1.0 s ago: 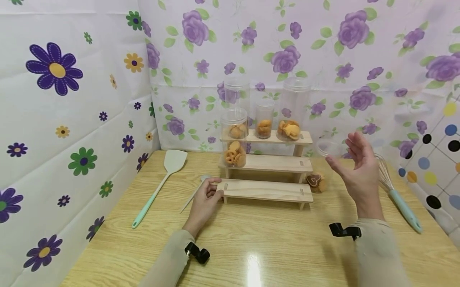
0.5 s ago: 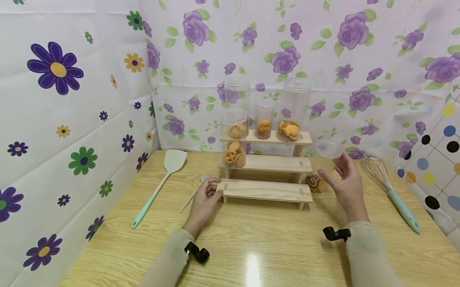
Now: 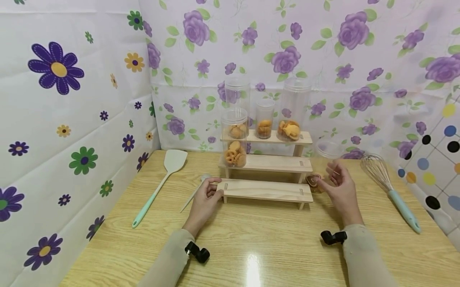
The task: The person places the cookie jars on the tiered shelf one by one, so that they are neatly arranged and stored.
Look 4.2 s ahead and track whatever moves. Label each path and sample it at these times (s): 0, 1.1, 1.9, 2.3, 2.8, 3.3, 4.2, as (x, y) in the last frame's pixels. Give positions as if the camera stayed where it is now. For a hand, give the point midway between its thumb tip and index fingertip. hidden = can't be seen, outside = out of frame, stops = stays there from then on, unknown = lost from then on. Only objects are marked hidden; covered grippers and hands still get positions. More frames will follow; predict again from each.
clear plastic jar with heart-shaped cookies: (322, 167) (329, 163) (344, 139) (327, 139) (301, 139) (272, 137) (265, 139)
right hand: (319, 168) (321, 167) (331, 149) (317, 149) (293, 144) (267, 142) (264, 147)

